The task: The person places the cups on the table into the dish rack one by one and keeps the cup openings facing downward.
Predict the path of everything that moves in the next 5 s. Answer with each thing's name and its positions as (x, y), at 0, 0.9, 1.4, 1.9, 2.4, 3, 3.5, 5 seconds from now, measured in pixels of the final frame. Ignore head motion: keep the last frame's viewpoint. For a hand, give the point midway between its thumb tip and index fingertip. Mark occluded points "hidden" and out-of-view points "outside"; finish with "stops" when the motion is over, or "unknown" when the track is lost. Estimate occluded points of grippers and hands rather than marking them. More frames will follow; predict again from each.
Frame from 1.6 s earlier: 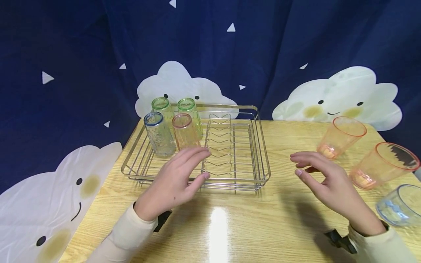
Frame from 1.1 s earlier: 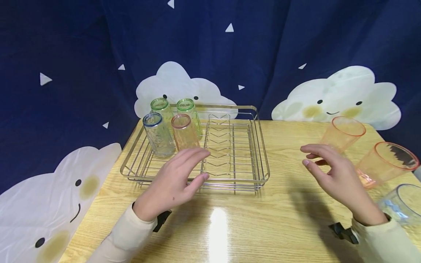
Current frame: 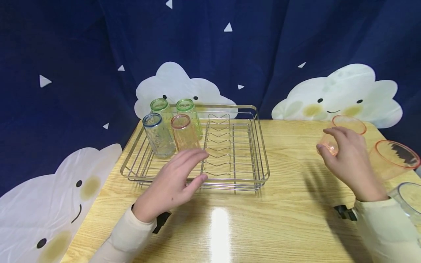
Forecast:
translucent orange cup: (340, 135) (337, 135) (336, 139) (335, 142) (334, 141) (333, 140) (327, 141) (322, 137)
right hand: (324, 138) (329, 135) (332, 141) (324, 145) (328, 146) (326, 143) (325, 143) (329, 143)

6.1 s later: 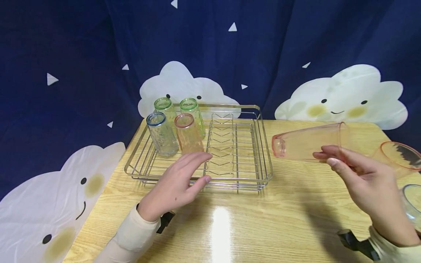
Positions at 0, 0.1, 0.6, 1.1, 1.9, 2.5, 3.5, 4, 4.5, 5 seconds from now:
translucent orange cup: (312, 142) (310, 144) (300, 149) (290, 153) (274, 157) (259, 161) (249, 163) (246, 164) (243, 163) (241, 164)
left hand: (213, 166) (214, 166) (215, 167) (216, 167) (219, 167) (221, 168) (225, 170) (222, 170) (220, 165) (218, 164)
right hand: (326, 154) (325, 155) (319, 160) (312, 159) (296, 163) (281, 168) (274, 172) (271, 172) (267, 175) (262, 178)

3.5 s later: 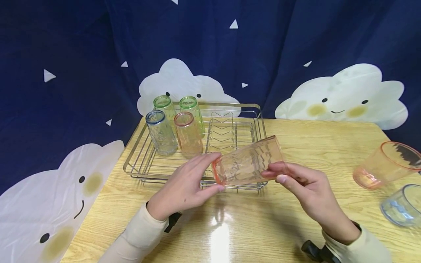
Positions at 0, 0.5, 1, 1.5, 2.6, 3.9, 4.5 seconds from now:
translucent orange cup: (249, 163) (246, 164) (243, 162) (241, 163) (202, 151) (177, 152) (172, 155)
left hand: (225, 170) (222, 170) (220, 164) (218, 164) (184, 152) (163, 150) (163, 147)
right hand: (274, 172) (271, 172) (268, 174) (262, 178) (267, 173) (274, 180) (276, 182)

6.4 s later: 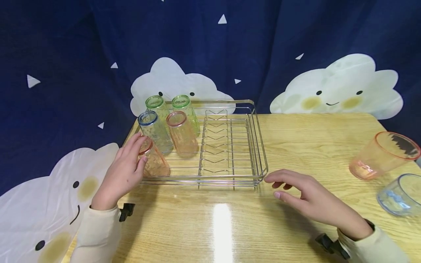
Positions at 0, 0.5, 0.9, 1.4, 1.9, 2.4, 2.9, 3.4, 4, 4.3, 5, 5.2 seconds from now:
left hand: (148, 147) (148, 146) (149, 149) (149, 149) (160, 152) (165, 155) (172, 158) (179, 162) stops
right hand: (271, 186) (273, 187) (276, 186) (285, 181) (293, 180) (298, 177) (301, 171) (316, 157) (342, 146) (354, 145) (372, 144) (372, 147)

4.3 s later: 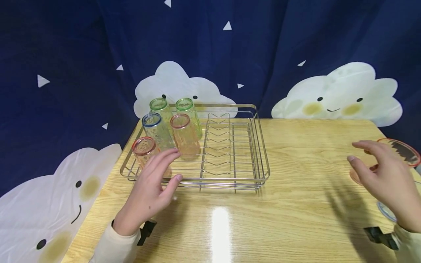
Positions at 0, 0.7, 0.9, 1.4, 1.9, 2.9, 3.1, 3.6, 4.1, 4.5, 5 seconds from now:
translucent orange cup: (385, 161) (385, 161) (385, 161) (385, 161) (384, 162) (378, 164) (378, 163) (369, 158) (370, 152) (362, 150) (350, 153)
right hand: (355, 150) (373, 148) (373, 152) (369, 156) (370, 156) (364, 165) (363, 164) (359, 156) (362, 153) (356, 154) (347, 160)

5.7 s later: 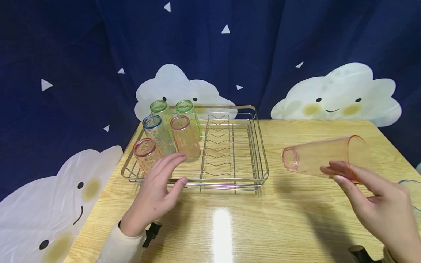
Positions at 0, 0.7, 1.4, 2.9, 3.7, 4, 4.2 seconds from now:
translucent orange cup: (326, 156) (309, 162) (290, 161) (269, 172) (256, 175) (253, 179) (252, 180)
left hand: (189, 167) (190, 169) (193, 170) (209, 174) (220, 178) (227, 184) (227, 185)
right hand: (333, 169) (319, 177) (298, 177) (284, 190) (275, 192) (275, 197) (275, 198)

